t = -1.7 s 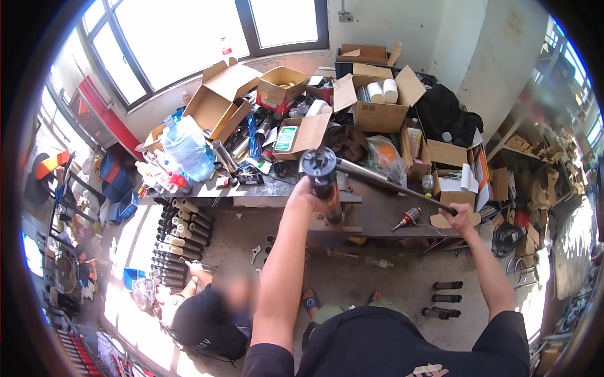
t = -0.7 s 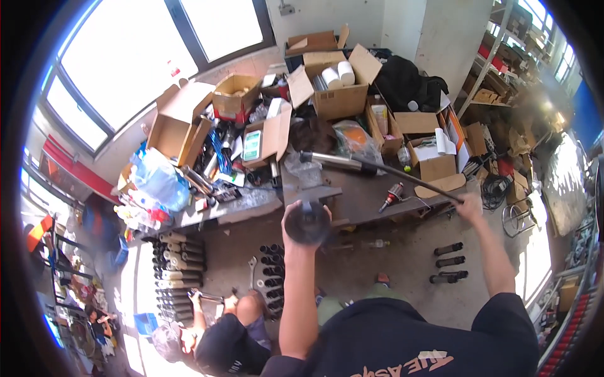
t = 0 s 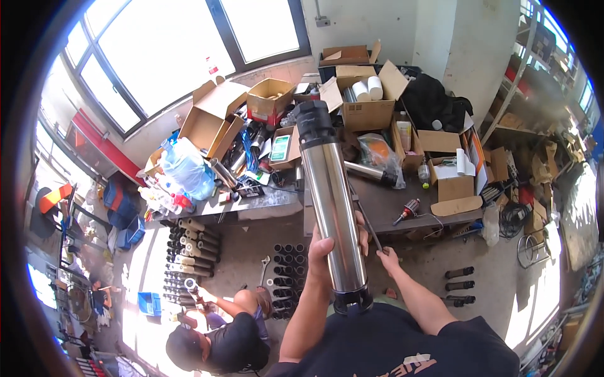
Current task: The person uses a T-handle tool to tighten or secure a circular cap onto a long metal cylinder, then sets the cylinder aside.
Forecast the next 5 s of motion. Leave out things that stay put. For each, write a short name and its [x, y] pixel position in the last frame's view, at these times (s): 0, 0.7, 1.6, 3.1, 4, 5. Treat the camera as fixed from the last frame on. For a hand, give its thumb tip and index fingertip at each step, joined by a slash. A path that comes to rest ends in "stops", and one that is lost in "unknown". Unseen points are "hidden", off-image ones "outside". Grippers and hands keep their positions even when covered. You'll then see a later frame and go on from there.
long dark metal rod: [364, 217] hidden [414, 212] hidden [391, 234] [394, 216]
steel cylinder with black end caps: [332, 207] [363, 228] [437, 250] [403, 257] hidden hidden
steel cylinder with black end caps: hidden hidden hidden [304, 325] [268, 249] [329, 187]
left hand: [329, 241]/[352, 206] [349, 219]/[375, 229] [439, 281]/[437, 266] [310, 331]/[299, 333] [295, 249]/[275, 231] [347, 190]/[334, 172]
right hand: [377, 251]/[384, 246] [414, 330]/[413, 332] [477, 268]/[488, 252] [400, 248]/[404, 246] [415, 275]/[422, 285] [444, 262]/[451, 268]

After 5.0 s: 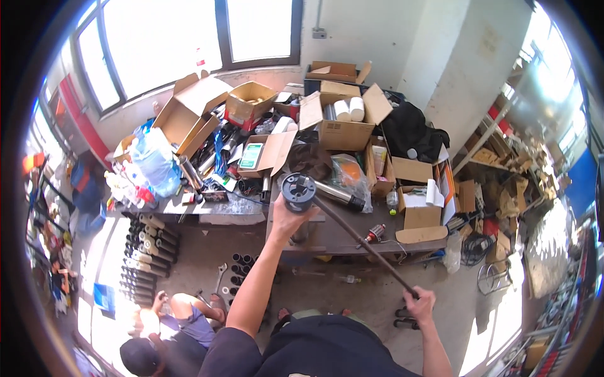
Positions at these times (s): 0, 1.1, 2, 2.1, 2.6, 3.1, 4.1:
long dark metal rod: [361, 241] [321, 145] [305, 185] [298, 183] [267, 233] [259, 205] [225, 156]
steel cylinder with black end caps: [299, 205] [284, 210] stops
left hand: [317, 211]/[306, 191] [314, 226]/[317, 241] [226, 178]/[217, 181] [221, 175]/[213, 182] [262, 133]/[253, 137] [307, 134]/[303, 113] [209, 211]/[193, 219]
right hand: [407, 290]/[413, 296] [281, 101]/[284, 104] [361, 194]/[388, 188] [360, 195]/[381, 181] [311, 276]/[326, 301] [223, 269]/[215, 282] [328, 142]/[327, 128]

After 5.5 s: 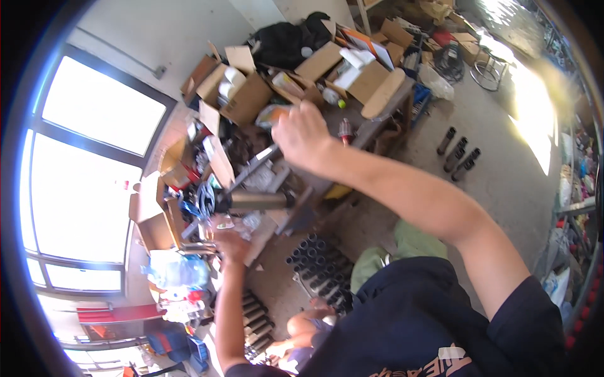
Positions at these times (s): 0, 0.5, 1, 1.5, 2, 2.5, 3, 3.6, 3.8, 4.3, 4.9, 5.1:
long dark metal rod: [247, 172] [294, 46] [314, 157] [312, 186] [319, 184] [299, 180] [296, 190] [294, 187] [291, 188] [290, 193] [288, 198] [310, 197]
steel cylinder with black end caps: [247, 201] [243, 218] [295, 233] [285, 225] [275, 220] [280, 218] [262, 225] [270, 212] [265, 211] [291, 203] [266, 223] [273, 222]
left hand: [235, 216]/[220, 207] [258, 235]/[243, 222] [276, 246]/[312, 225] [262, 233]/[294, 213] [261, 229]/[284, 204] [267, 234]/[283, 201] [246, 236]/[272, 214] [252, 223]/[280, 204] [254, 217]/[274, 207] [273, 216]/[302, 190] [255, 239]/[282, 215] [255, 233]/[281, 205]
right hand: [287, 139]/[290, 140] [380, 73]/[389, 71] [396, 187]/[401, 188] [388, 189]/[398, 192] [401, 190]/[410, 194] [372, 191]/[378, 193] [357, 195]/[359, 193] [368, 194]/[371, 186] [376, 198]/[377, 187] [406, 190]/[408, 184] [396, 193]/[398, 190] [381, 198]/[380, 182]

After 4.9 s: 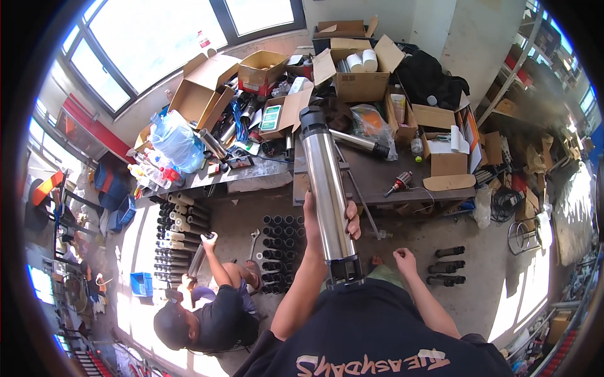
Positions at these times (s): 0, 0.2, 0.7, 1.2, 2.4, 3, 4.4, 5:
long dark metal rod: [359, 193] [362, 204] [357, 195] [354, 199] [351, 176] [351, 176] [384, 201] [391, 206]
steel cylinder with black end caps: [328, 193] [332, 197] [328, 204] [332, 210] [441, 254] [440, 267] hidden hidden
steel cylinder with black end caps: hidden hidden hidden hidden hidden [295, 286] [265, 196] [309, 147]
left hand: [302, 193]/[344, 200] [308, 189]/[347, 191] [305, 189]/[343, 198] [311, 190]/[344, 200] [355, 299]/[348, 293] [308, 293]/[301, 294] [289, 195]/[270, 179] [312, 116]/[302, 116]
right hand: [394, 253]/[397, 252] [382, 245]/[391, 234] [365, 232]/[370, 240] [363, 235]/[363, 239] [440, 257]/[449, 259] [443, 259]/[448, 258] [410, 238]/[416, 246] [413, 260]/[417, 269]

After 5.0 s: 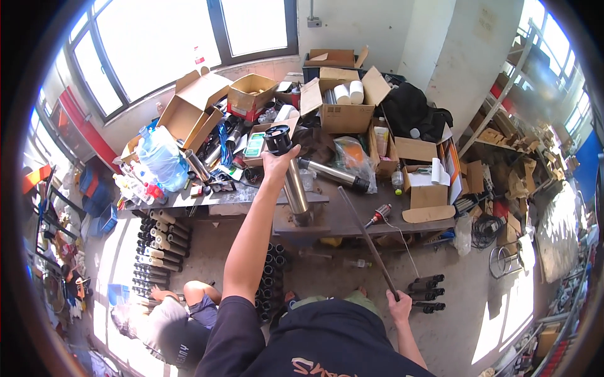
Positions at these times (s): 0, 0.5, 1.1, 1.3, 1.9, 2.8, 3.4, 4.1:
long dark metal rod: [369, 240] [360, 225] [223, 213] [176, 228] [372, 117] [312, 175] [283, 185] [252, 196]
left hand: [297, 149]/[288, 148] [317, 183]/[297, 172] [309, 175]/[288, 165] [299, 184]/[275, 185] [313, 202]/[312, 213] [243, 158]/[239, 156] [287, 129]/[290, 130] [237, 266]/[233, 268]
right hand: [390, 291]/[394, 300] [400, 282]/[407, 291] [317, 313]/[314, 284] [307, 309]/[296, 301] [345, 64]/[347, 62] [390, 205]/[406, 197] [240, 276]/[238, 294] [290, 131]/[283, 118]

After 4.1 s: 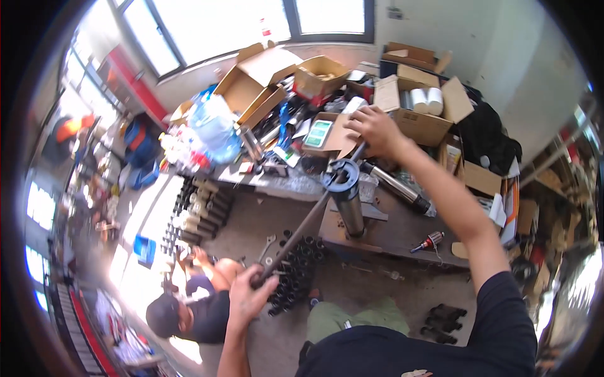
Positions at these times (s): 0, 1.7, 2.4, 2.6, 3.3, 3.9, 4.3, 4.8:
long dark metal rod: [311, 215] [366, 209] [410, 266] [400, 248] [398, 250] [390, 251] stops
steel cylinder with black end caps: [348, 201] [355, 207] [413, 268] [410, 256] [385, 260] [352, 252] [357, 252] [347, 249]
left hand: [278, 277]/[272, 276] [342, 183]/[357, 190] [378, 266]/[396, 235] [382, 273]/[400, 248] [347, 252]/[380, 241] [359, 239]/[353, 218] [346, 239]/[370, 241] [329, 228]/[362, 230]
right hand: [364, 137]/[360, 122] [448, 229]/[454, 228] [397, 293]/[397, 302] [390, 276]/[391, 278] [401, 287]/[407, 288] [398, 309]/[403, 311] [394, 305]/[399, 306] [399, 308]/[404, 309]

